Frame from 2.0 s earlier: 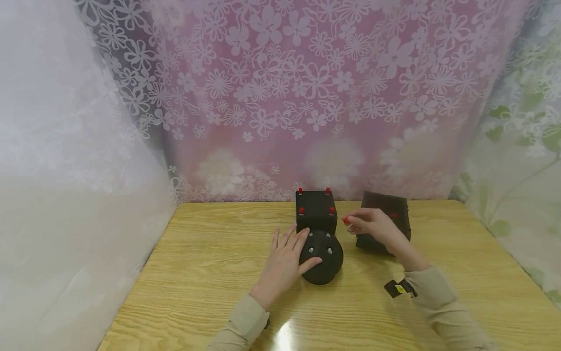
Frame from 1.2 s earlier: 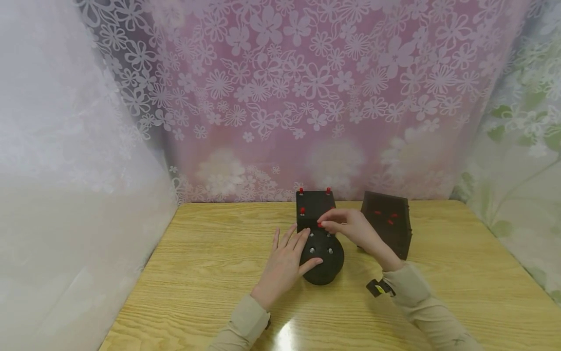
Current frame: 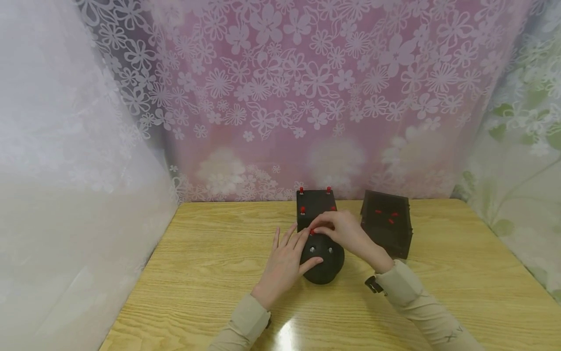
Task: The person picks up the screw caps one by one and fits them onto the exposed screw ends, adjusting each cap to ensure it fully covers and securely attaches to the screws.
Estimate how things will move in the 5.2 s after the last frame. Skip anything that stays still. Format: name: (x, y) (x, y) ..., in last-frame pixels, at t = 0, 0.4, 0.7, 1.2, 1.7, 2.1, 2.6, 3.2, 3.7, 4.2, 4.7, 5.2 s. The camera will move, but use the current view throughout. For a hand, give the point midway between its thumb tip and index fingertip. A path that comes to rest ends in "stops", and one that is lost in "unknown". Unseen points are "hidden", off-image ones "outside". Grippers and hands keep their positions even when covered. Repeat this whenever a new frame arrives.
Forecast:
right hand: (318, 229) (317, 231) (317, 231) (320, 226) (333, 224) (352, 218) (376, 198) (386, 200) (386, 209) stops

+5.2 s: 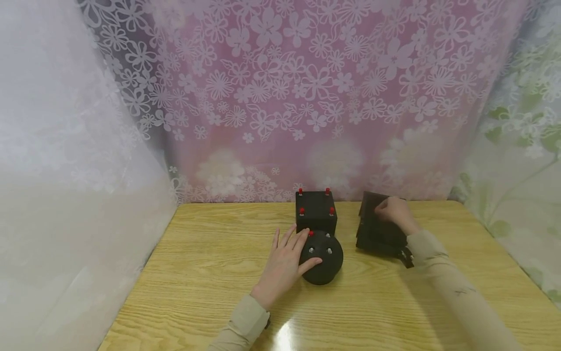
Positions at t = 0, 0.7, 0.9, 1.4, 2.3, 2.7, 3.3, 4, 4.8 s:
red screw cap: hidden (376, 210) (375, 209) (366, 208) (344, 220) (335, 228) (329, 230) stops
right hand: (383, 213) (382, 205) (382, 204) (373, 203) (350, 216) (340, 221) (335, 227) stops

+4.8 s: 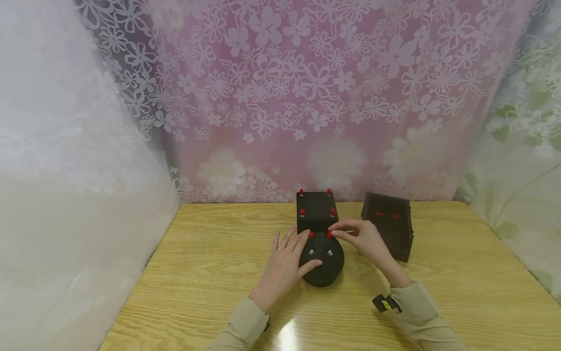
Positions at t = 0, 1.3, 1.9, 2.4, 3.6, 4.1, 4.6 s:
right hand: (336, 231) (341, 223) (368, 204) (385, 197) (382, 210) (386, 215) (388, 219)

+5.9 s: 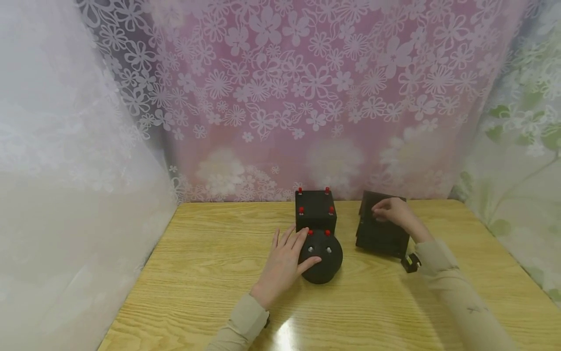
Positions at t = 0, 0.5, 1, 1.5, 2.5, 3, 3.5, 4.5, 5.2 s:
red screw cap: (374, 212) (374, 211) (370, 212) (361, 212) (333, 218) (321, 227) (313, 236) (310, 245) (310, 247)
right hand: (378, 211) (377, 208) (375, 207) (366, 210) (337, 214) (326, 225) (318, 234) (315, 244) (314, 247)

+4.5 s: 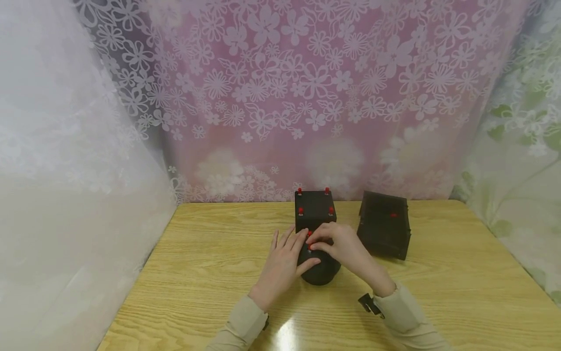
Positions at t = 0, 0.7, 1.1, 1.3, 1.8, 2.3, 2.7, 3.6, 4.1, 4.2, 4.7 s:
right hand: (314, 245) (314, 248) (316, 240) (320, 232) (335, 217) (357, 204) (371, 199) (386, 205) (386, 215) unknown

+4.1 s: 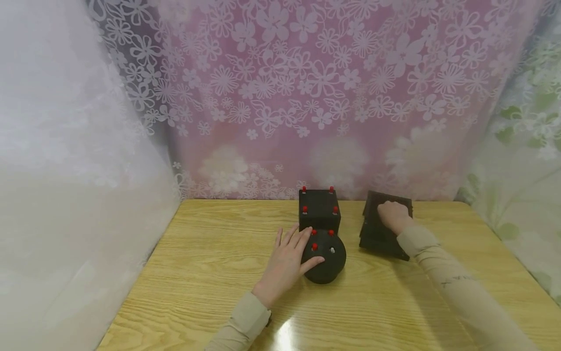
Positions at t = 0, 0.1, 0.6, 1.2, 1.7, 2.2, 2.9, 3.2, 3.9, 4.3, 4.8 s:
red screw cap: hidden hidden hidden hidden hidden hidden (376, 215) (376, 215) (372, 214) (366, 217) (346, 228)

